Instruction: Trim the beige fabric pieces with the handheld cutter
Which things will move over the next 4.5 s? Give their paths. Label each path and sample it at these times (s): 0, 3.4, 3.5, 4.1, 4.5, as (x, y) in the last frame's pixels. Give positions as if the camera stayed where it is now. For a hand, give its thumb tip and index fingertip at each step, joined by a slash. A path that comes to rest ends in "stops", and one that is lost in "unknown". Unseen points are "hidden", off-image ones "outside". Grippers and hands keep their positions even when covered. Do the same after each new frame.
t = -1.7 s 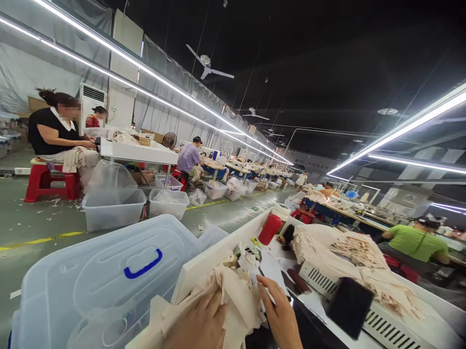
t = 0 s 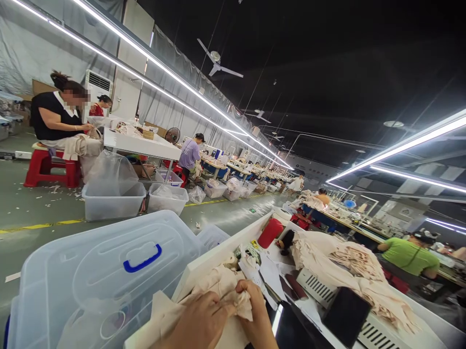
beige fabric piece with scalloped edge: (237, 299) outside outside outside outside
left hand: (219, 317)/(235, 308) outside outside outside outside
right hand: (235, 300)/(236, 295) outside outside outside outside

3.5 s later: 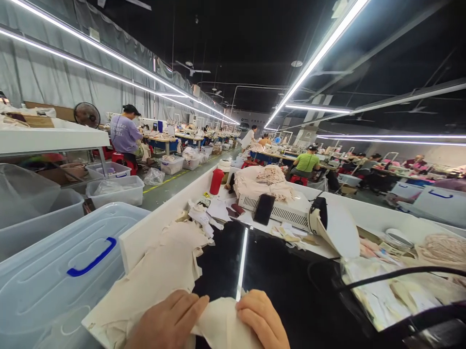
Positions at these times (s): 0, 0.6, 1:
beige fabric piece with scalloped edge: (222, 324) (227, 325) (239, 327)
left hand: (188, 315)/(207, 302) (192, 325)/(215, 302) (223, 333)/(235, 329)
right hand: (247, 338)/(239, 320) (248, 316)/(241, 319) (240, 314)/(237, 315)

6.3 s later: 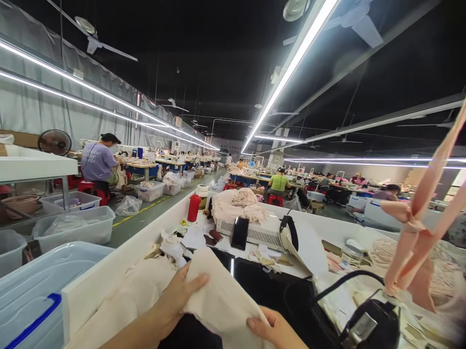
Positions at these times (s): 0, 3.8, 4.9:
beige fabric piece with scalloped edge: (222, 302) (235, 275) (235, 275)
beige fabric piece: hidden (208, 340) outside
left hand: (211, 272)/(208, 261) (221, 300)/(217, 318) outside
right hand: (250, 322)/(242, 324) outside outside/(240, 347)

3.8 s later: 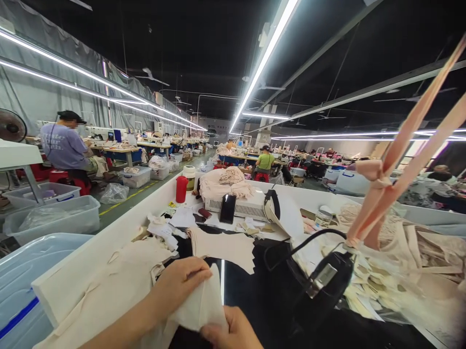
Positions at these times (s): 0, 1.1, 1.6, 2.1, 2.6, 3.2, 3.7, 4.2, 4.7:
black handheld electric cutter: (325, 286) (325, 286) (325, 286) (321, 274) (281, 309) (272, 303) stops
beige fabric piece: (198, 302) (195, 319) stops
left hand: (208, 270)/(205, 284) (181, 337)/(183, 321) outside outside outside outside outside outside outside
right hand: (204, 315)/(209, 334) (251, 317)/(227, 302) (283, 342)/(268, 327) (300, 280)/(311, 261) (274, 327)/(276, 295) (271, 320)/(274, 294) stops

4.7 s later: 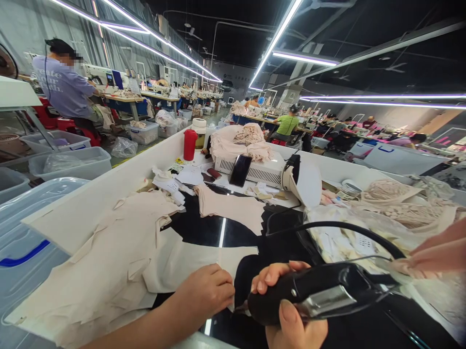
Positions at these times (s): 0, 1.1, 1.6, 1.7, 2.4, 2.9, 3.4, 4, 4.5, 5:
black handheld electric cutter: (313, 294) (310, 288) (312, 284) (322, 277) (344, 263) (338, 262) (335, 262) (334, 264) (332, 264) (344, 262)
left hand: (234, 296)/(230, 299) (236, 291)/(232, 298) (230, 297)/(231, 304) (226, 308)/(227, 317) (256, 301)/(263, 291) (268, 305)/(265, 292) (266, 306)/(264, 291) (261, 300)/(264, 292) (261, 300)/(264, 293) (257, 297)/(262, 294)
right hand: (286, 295)/(292, 266) (280, 284)/(288, 262) (283, 281)/(293, 259) (291, 275)/(303, 256) (309, 256)/(323, 252) (310, 256)/(318, 249) (308, 256)/(317, 248) (308, 259)/(320, 249) (303, 257)/(315, 249) (311, 255)/(325, 248)

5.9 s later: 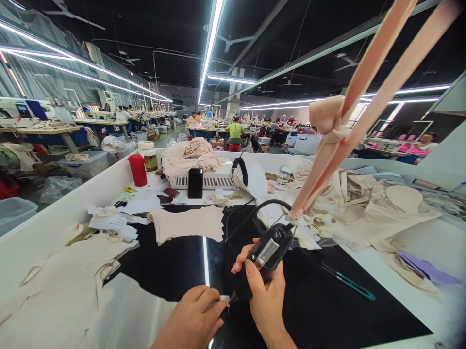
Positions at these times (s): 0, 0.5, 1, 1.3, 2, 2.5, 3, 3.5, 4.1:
black handheld electric cutter: (267, 253) (275, 261) (262, 253) (259, 254) (270, 256) (262, 263) (272, 265) (281, 281) (284, 290)
beige fabric piece: (142, 313) (142, 316) (140, 318) (142, 317) (141, 317) (139, 317) (140, 318) (142, 321) (145, 326)
left hand: (224, 315)/(228, 305) (215, 317)/(223, 313) (214, 318)/(222, 315) (213, 317)/(221, 314) (212, 318)/(221, 317) (210, 317)/(221, 319) (208, 317)/(220, 318) (200, 324)/(213, 322) outside/(224, 326)
right hand: (245, 258)/(254, 245) (252, 264)/(262, 250) (241, 257)/(250, 244) (238, 257)/(247, 244) (248, 256)/(256, 244) (242, 266)/(249, 251) (250, 265)/(258, 253) (257, 279)/(267, 265) (258, 284)/(268, 270)

